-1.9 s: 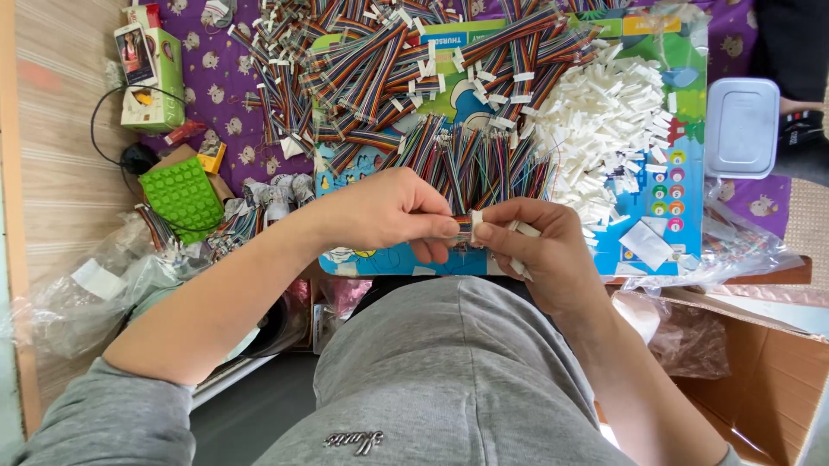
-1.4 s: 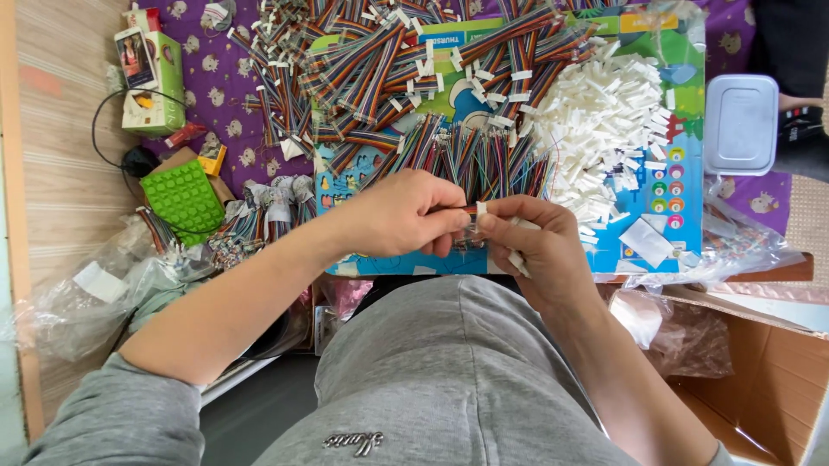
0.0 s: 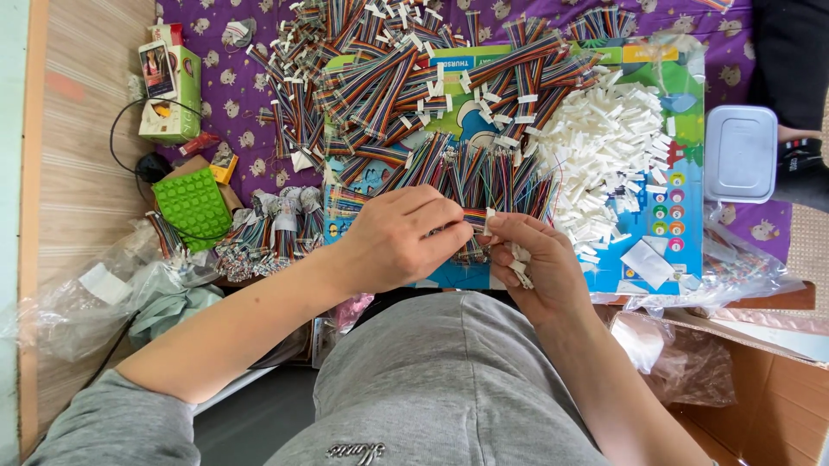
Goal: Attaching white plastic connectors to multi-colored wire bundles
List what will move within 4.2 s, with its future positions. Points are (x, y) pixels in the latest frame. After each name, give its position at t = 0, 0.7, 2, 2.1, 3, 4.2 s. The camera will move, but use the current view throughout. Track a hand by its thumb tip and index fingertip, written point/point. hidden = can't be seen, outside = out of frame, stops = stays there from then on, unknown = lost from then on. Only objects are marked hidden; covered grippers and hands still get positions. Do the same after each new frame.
rainbow ribbon wire bundle: (408, 211) (418, 206) (417, 222) (419, 219) (363, 74) (363, 74)
white plastic connector: (490, 220) (489, 219) (478, 225) (479, 222) (404, 72) (404, 72)
handful of white plastic connectors: (519, 264) (525, 258) (514, 257) (516, 256) (555, 251) (515, 275)
left hand: (464, 227)/(462, 233) (471, 227)/(469, 208) (464, 220)/(446, 233) (462, 221)/(444, 232) (468, 259)/(472, 226) (486, 215)/(495, 206)
right hand: (493, 222)/(486, 221) (488, 224)/(490, 218) (477, 233)/(478, 228) (479, 231)/(480, 226) (549, 218)/(536, 200) (487, 253)/(484, 256)

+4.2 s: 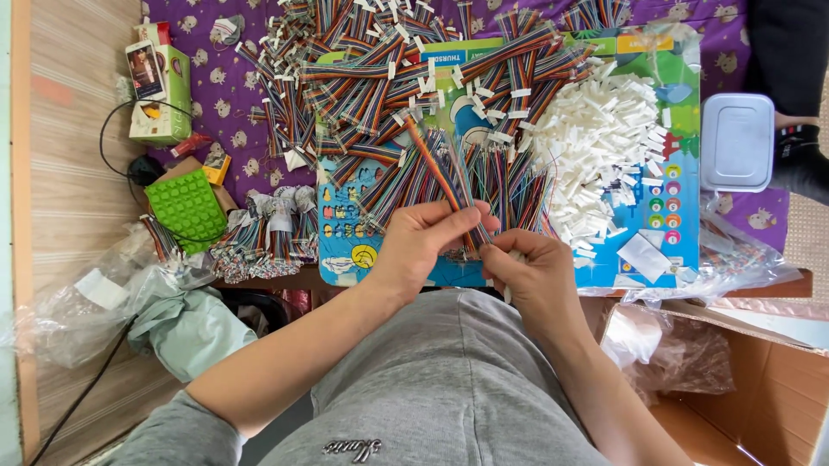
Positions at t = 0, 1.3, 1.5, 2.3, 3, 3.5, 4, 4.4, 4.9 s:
rainbow ribbon wire bundle: (453, 188) (461, 253) (457, 254) (437, 248) (426, 250) (428, 254) (418, 253) (418, 261) (421, 252)
white plastic connector: hidden hidden hidden hidden hidden hidden (479, 214) (491, 242) (490, 241)
handful of white plastic connectors: (512, 274) (546, 249) (543, 249) (540, 265) (526, 275) (524, 273) (521, 260) (517, 272) (520, 280)
left hand: (481, 215)/(490, 206) (505, 231)/(503, 229) (504, 232)/(501, 233) (492, 230)/(491, 241) (481, 226)/(488, 220) (476, 227)/(484, 223) (469, 233)/(476, 232) (477, 261)/(483, 262) (480, 254)/(483, 256)
right hand: (483, 253)/(480, 256) (520, 183)/(509, 214) (514, 181)/(507, 213) (521, 211)/(496, 208) (501, 211)/(493, 210) (504, 208)/(490, 222) (511, 237)/(479, 194) (491, 225)/(480, 223) (487, 248)/(477, 241)

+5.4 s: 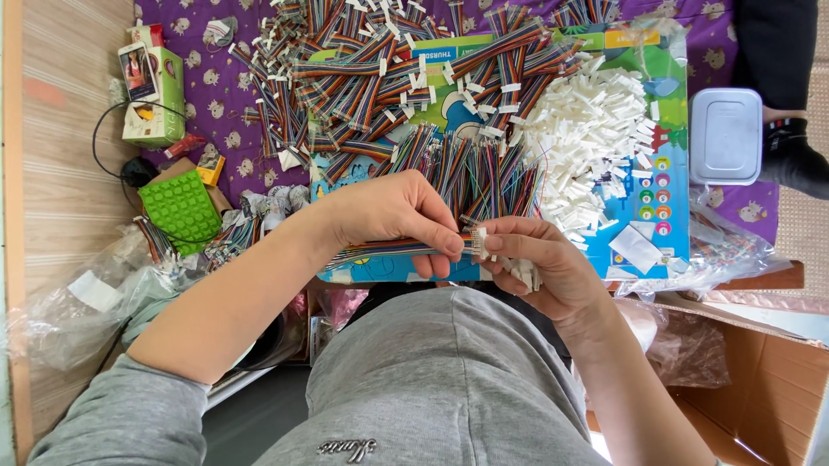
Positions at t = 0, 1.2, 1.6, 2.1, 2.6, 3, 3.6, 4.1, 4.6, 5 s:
rainbow ribbon wire bundle: (402, 247) (392, 258) (394, 256) (401, 242) (414, 228) (404, 228) (346, 69) stops
rainbow ribbon wire bundle: hidden hidden hidden hidden hidden hidden hidden (467, 168) (452, 171) (440, 185)
white plastic connector: (481, 242) (476, 255) (474, 249) (471, 237) (479, 226) (466, 221) (385, 44) stops
handful of white plastic connectors: (521, 269) (522, 265) (519, 258) (515, 246) (519, 241) (506, 237) (557, 242) (497, 243) (500, 243) (502, 252)
left hand: (459, 257)/(460, 257) (456, 267)/(465, 267) (455, 260)/(464, 263) (451, 243)/(457, 262) (455, 238)/(448, 260) (451, 232)/(443, 251) (432, 232)/(440, 194) (453, 214)/(456, 209) (475, 201)/(483, 199) (427, 110)/(444, 115)
right hand: (492, 246)/(477, 233) (479, 260)/(477, 249) (474, 253)/(476, 245) (472, 242)/(473, 236) (477, 231)/(478, 226) (464, 227)/(464, 224) (546, 193)/(529, 199) (470, 209)/(467, 218) (466, 241)/(465, 246) (466, 255)/(461, 257)

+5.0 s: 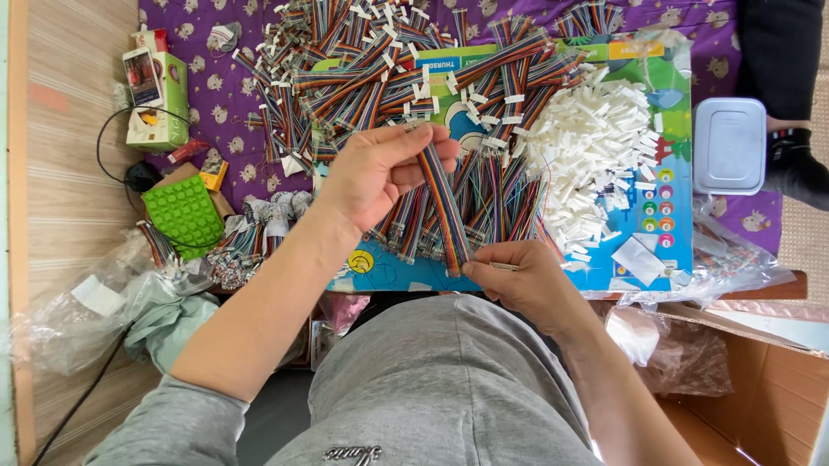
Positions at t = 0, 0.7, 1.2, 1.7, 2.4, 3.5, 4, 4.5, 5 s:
rainbow ribbon wire bundle: (442, 201) (441, 255) (438, 264) (422, 272) (414, 269) (406, 264) (404, 261) stops
handful of white plastic connectors: (503, 267) (523, 258) (521, 263) (513, 272) (517, 270) (530, 275) (537, 286) (536, 284) (532, 277)
left hand: (429, 129)/(446, 132) (489, 225)/(491, 229) (486, 232)/(492, 231) (485, 243)/(486, 241) (478, 263)/(484, 265) (465, 265)/(470, 270) (461, 268)/(467, 273) stops
right hand: (467, 269)/(462, 271) (508, 194)/(486, 208) (501, 206)/(490, 218) (490, 205)/(483, 223) (489, 233)/(479, 219) (493, 256)/(484, 245) (492, 263)/(481, 242) (492, 267)/(481, 249) (486, 265)/(479, 249)

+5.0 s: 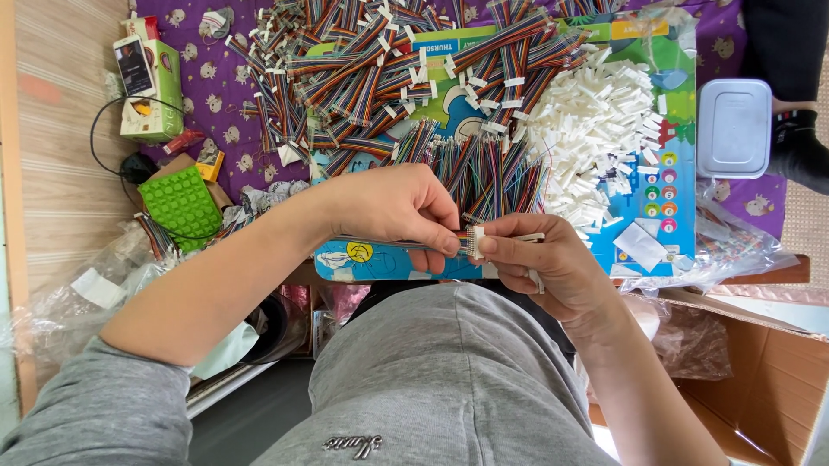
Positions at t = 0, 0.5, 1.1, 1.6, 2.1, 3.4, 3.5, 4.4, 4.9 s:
rainbow ribbon wire bundle: (399, 241) (402, 244) (405, 246) (418, 234) (400, 216) (353, 90) stops
rainbow ribbon wire bundle: hidden hidden hidden hidden hidden (512, 227) (491, 201) (466, 172) (459, 198)
white plastic connector: (478, 241) (480, 239) (473, 244) (481, 225) (470, 214) (391, 67) stops
handful of white plastic connectors: (532, 261) (532, 254) (516, 247) (523, 238) (523, 230) (549, 303) (544, 291) hidden hidden
left hand: (456, 249)/(463, 256) (455, 247)/(465, 256) (453, 251)/(456, 268) (469, 236)/(462, 258) (457, 213)/(450, 235) (492, 228)/(501, 240) (482, 206)/(505, 242) (499, 216)/(504, 208) (456, 127)/(474, 128)
right hand: (485, 251)/(479, 234) (485, 246)/(481, 230) (472, 247)/(472, 235) (480, 235)/(483, 226) (484, 228)/(482, 220) (516, 272)/(527, 287) (514, 259)/(510, 276) (489, 257)/(483, 262) (479, 277)/(479, 285)

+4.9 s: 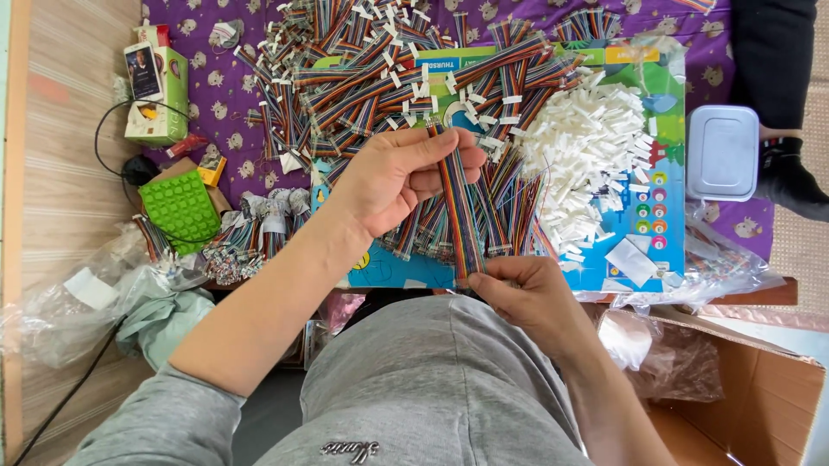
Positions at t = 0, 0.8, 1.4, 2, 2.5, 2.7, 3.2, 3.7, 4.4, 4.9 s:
rainbow ribbon wire bundle: (456, 205) (460, 257) (461, 269) (451, 276) (438, 282) (437, 278) (429, 245) (422, 256) (410, 259) (407, 259)
white plastic connector: hidden hidden hidden hidden hidden hidden (494, 207) (489, 238) (493, 256) (490, 254)
handful of white plastic connectors: hidden hidden hidden hidden hidden hidden (523, 252) (524, 270) (547, 284) (546, 282)
left hand: (455, 136)/(472, 138) (499, 231)/(499, 244) (502, 240)/(503, 244) (498, 246)/(494, 250) (495, 250)/(492, 256) (499, 248)/(493, 255) (483, 220)/(490, 229) (482, 251)/(486, 250) (472, 266)/(478, 267) (469, 266)/(476, 268)
right hand: (474, 284)/(473, 291) (510, 209)/(500, 196) (505, 194)/(502, 228) (488, 194)/(483, 223) (478, 198)/(475, 206) (503, 194)/(493, 205) (521, 218)/(480, 186) (492, 231)/(482, 222) (500, 265)/(488, 239) (500, 262)/(490, 236)

